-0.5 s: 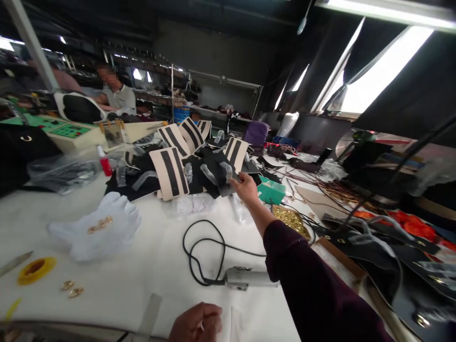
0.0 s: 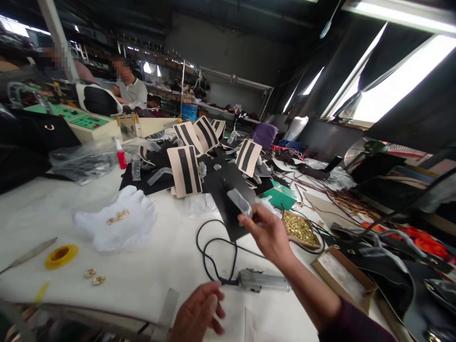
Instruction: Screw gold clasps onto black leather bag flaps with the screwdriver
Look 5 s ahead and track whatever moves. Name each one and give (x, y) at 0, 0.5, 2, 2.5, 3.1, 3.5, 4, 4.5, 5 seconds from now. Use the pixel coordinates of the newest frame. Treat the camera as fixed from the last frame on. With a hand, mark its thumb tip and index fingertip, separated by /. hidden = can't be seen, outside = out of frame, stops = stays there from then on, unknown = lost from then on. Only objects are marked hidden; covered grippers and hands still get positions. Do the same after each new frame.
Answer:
black leather flap with striped beige back: (234, 201) outside outside outside outside outside outside outside outside
gold clasp: (98, 280) (98, 280) outside outside outside outside outside hidden hidden
left hand: (214, 289)/(221, 286) (148, 335)/(160, 328) outside outside outside outside outside outside outside
right hand: (243, 213)/(248, 221) outside outside outside outside outside outside outside outside

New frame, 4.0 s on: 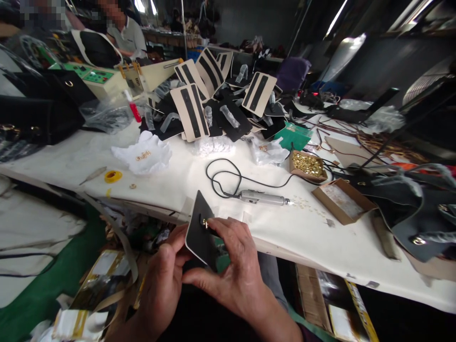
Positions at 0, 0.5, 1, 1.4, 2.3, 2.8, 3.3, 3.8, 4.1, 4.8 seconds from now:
black leather flap with striped beige back: (201, 237) (225, 268) (229, 262) (226, 260) (232, 263) stops
left hand: (170, 239)/(199, 229) (216, 242)/(225, 231) (237, 232)/(242, 220) stops
right hand: (190, 264)/(208, 225) (232, 243)/(227, 236) (245, 227)/(242, 226) (243, 220)/(245, 227) (245, 220)/(246, 223) (245, 219)/(250, 212) (245, 219)/(248, 213) (242, 221)/(248, 211) (248, 219)/(250, 212) (328, 222)/(323, 220)

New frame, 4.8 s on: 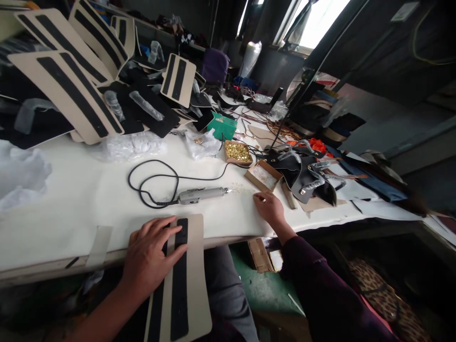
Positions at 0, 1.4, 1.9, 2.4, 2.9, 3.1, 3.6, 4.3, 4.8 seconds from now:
right hand: (257, 198)/(254, 198) (248, 236)/(247, 236) (192, 235)/(185, 236) (186, 231)/(180, 232) (184, 229)/(181, 232) (185, 229)/(183, 233) (184, 229)/(187, 228) stops

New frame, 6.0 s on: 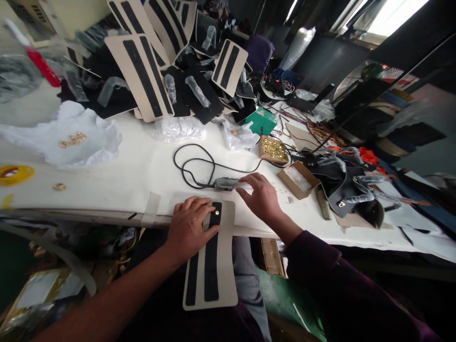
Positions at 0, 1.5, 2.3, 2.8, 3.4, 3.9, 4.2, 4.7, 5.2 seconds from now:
black leather flap with striped beige back: (211, 255) (210, 257) (211, 257) (210, 257) (211, 257) (212, 255) (213, 254) (219, 255) (205, 289)
silver electric screwdriver: (234, 184) (249, 177) (247, 181) (245, 180) (240, 178) (240, 152) (232, 176) (238, 180) (238, 180)
left hand: (216, 225)/(215, 211) (216, 225)/(216, 209) (217, 226)/(215, 209) (217, 226)/(215, 209) (217, 226)/(215, 209) (217, 225)/(217, 209) (215, 223)/(216, 199) (214, 224)/(208, 201) (196, 273)/(196, 241)
right hand: (235, 189)/(236, 184) (219, 183)/(226, 196) (216, 188)/(221, 200) (214, 187)/(220, 199) (212, 186)/(219, 198) (224, 166)/(229, 166) (236, 182)/(238, 173) unknown

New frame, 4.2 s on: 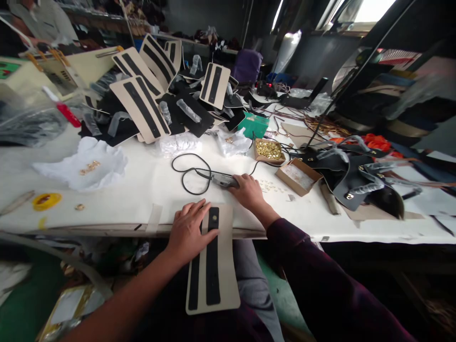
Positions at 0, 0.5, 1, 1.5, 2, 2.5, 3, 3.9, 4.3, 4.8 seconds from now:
black leather flap with striped beige back: (212, 258) (218, 259) (193, 284) (116, 276) (79, 271) (87, 287) (175, 283) (222, 289) (217, 278) (206, 280)
gold clasp: (80, 207) (80, 207) (80, 207) (80, 207) (84, 213) (90, 224) (180, 256) (224, 266) (221, 266) hidden
small gold screw: (214, 218) (208, 220) hidden hidden hidden hidden hidden hidden hidden (203, 308)
left hand: (213, 228)/(211, 205) (212, 228)/(204, 207) (188, 271)/(181, 239) (114, 273)/(116, 268) (60, 291)/(75, 273) (56, 300)/(92, 271) (159, 274)/(175, 263) (197, 273)/(219, 268) (199, 269)/(218, 265) (219, 239)/(219, 235)

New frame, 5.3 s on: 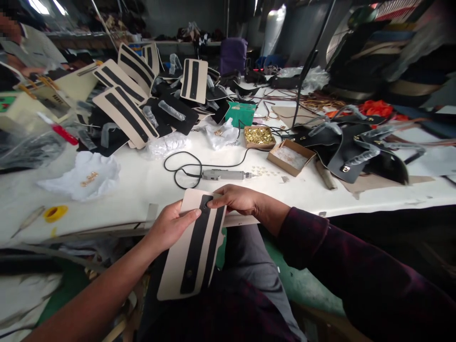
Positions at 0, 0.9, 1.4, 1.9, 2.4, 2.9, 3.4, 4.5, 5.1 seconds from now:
black leather flap with striped beige back: (194, 245) (192, 251) (195, 251) (194, 255) (197, 246) (196, 247) (196, 252) stops
left hand: (203, 209)/(203, 203) (196, 210)/(193, 194) (198, 212)/(201, 207) stops
right hand: (207, 208)/(209, 207) (202, 211)/(204, 208) (205, 211)/(206, 203) (205, 209)/(209, 198) (281, 179)/(279, 177) (279, 187)/(277, 188) (269, 215)/(268, 212) (204, 210)/(201, 212) (204, 210)/(201, 210)

